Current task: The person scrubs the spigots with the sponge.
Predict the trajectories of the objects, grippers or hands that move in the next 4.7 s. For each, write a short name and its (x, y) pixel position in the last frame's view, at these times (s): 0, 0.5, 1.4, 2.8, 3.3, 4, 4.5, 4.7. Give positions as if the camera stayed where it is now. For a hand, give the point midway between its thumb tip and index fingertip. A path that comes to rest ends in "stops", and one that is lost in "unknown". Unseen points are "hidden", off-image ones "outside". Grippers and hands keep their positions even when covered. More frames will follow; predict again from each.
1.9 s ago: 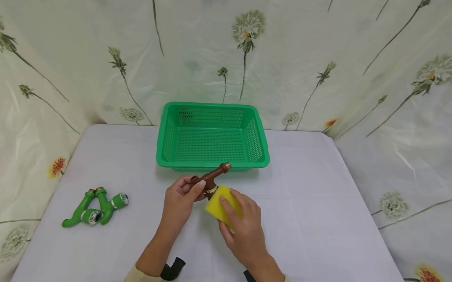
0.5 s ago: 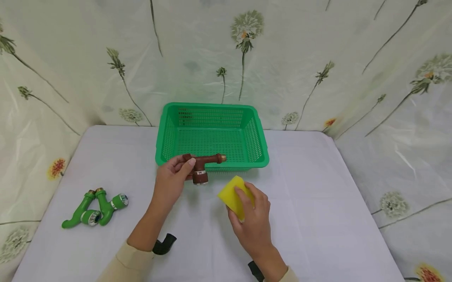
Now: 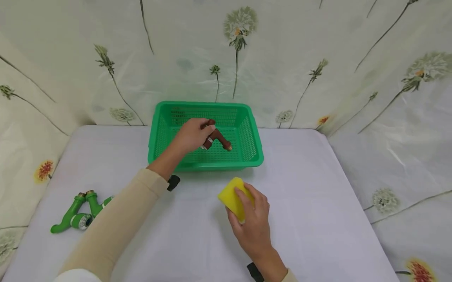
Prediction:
brown spigot: (215, 135) (228, 146) (233, 153) (235, 149) stops
yellow sponge: (234, 196) (240, 184) (239, 185) (240, 190) (238, 191) (237, 192) (233, 193) (230, 195)
green spigot: (97, 208) (97, 208) (97, 208) (97, 208) (102, 207) (102, 205) (133, 201) (150, 199)
left hand: (224, 128) (237, 139) (239, 149) (129, 202) (118, 198) (124, 202) (154, 197) (169, 197)
right hand: (240, 198) (245, 187) (244, 187) (245, 192) (243, 192) (243, 194) (238, 194) (235, 196)

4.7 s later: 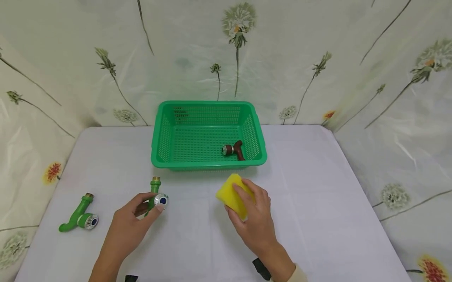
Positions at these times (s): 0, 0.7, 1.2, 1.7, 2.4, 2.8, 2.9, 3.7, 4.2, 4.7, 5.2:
yellow sponge: (233, 194) (207, 210) (212, 206) (208, 209) (208, 209) (209, 214) (212, 211) (220, 198) (224, 197) (221, 198) (220, 199)
green spigot: (154, 200) (188, 205) (191, 207) (192, 210) (190, 204) (187, 198) (187, 198) (192, 201) (193, 202) (197, 202) (199, 205)
left hand: (173, 197) (203, 206) (202, 208) (198, 202) (196, 196) (190, 188) (190, 188) (196, 190) (198, 191) (206, 202) (208, 209)
right hand: (237, 196) (214, 210) (220, 206) (215, 209) (216, 212) (216, 216) (217, 212) (226, 199) stops

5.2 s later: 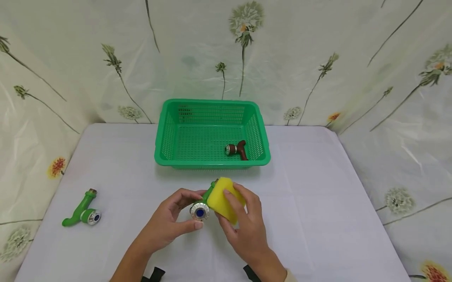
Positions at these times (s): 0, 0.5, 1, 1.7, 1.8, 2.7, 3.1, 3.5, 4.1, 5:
yellow sponge: (223, 198) (223, 202) (225, 198) (228, 199) (229, 197) (235, 195) (232, 196) (241, 191) (239, 191) (226, 202)
green spigot: (203, 204) (201, 204) (199, 202) (194, 198) (196, 199) (201, 205) (203, 206) (204, 205) (204, 206) (197, 202)
left hand: (211, 208) (211, 208) (209, 206) (207, 205) (211, 207) (216, 216) (217, 217) (216, 216) (219, 211) (199, 191)
right hand: (231, 200) (229, 204) (232, 198) (234, 199) (235, 198) (239, 196) (237, 196) (245, 191) (242, 190) (232, 199)

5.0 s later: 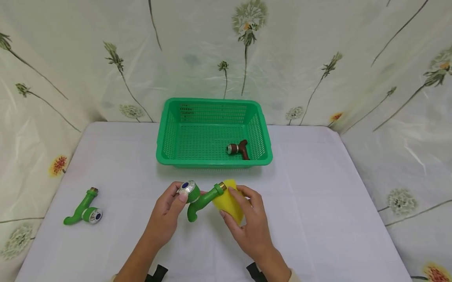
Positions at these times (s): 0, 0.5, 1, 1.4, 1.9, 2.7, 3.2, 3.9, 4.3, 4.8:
yellow sponge: (228, 201) (230, 200) (219, 206) (231, 195) (221, 207) (218, 211) (208, 209) (214, 212) (219, 212) (212, 216)
green spigot: (198, 202) (201, 199) (205, 193) (203, 194) (205, 192) (203, 188) (203, 187) (200, 185) (199, 185) (204, 189)
right hand: (234, 199) (236, 195) (226, 203) (238, 193) (228, 203) (222, 211) (213, 211) (219, 213) stops

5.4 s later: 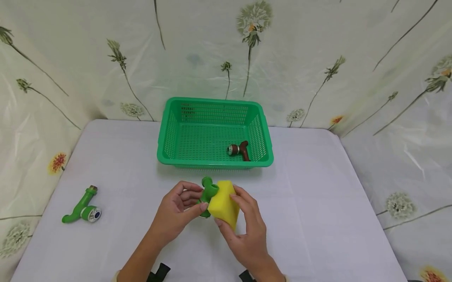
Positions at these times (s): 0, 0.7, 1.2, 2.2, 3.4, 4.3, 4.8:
yellow sponge: (224, 204) (229, 201) (225, 203) (231, 192) (237, 189) (239, 186) (223, 196)
green spigot: (208, 194) (209, 202) (210, 201) (206, 199) (202, 189) stops
right hand: (233, 204) (237, 201) (232, 205) (236, 193) (241, 189) (244, 187) (229, 199)

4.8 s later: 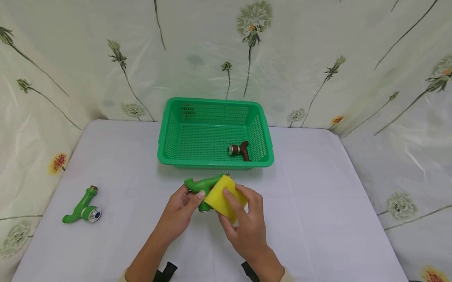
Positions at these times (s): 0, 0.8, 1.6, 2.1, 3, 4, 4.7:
yellow sponge: (223, 197) (227, 200) (237, 194) (238, 194) (244, 188) (220, 205) (222, 203)
green spigot: (201, 187) (203, 186) (203, 188) (202, 189) (206, 193) (204, 190) (195, 178)
left hand: (214, 189) (213, 187) (215, 188) (214, 190) (216, 194) (214, 192) (206, 178)
right hand: (230, 199) (233, 194) (244, 189) (245, 189) (250, 185) (229, 199) (231, 201)

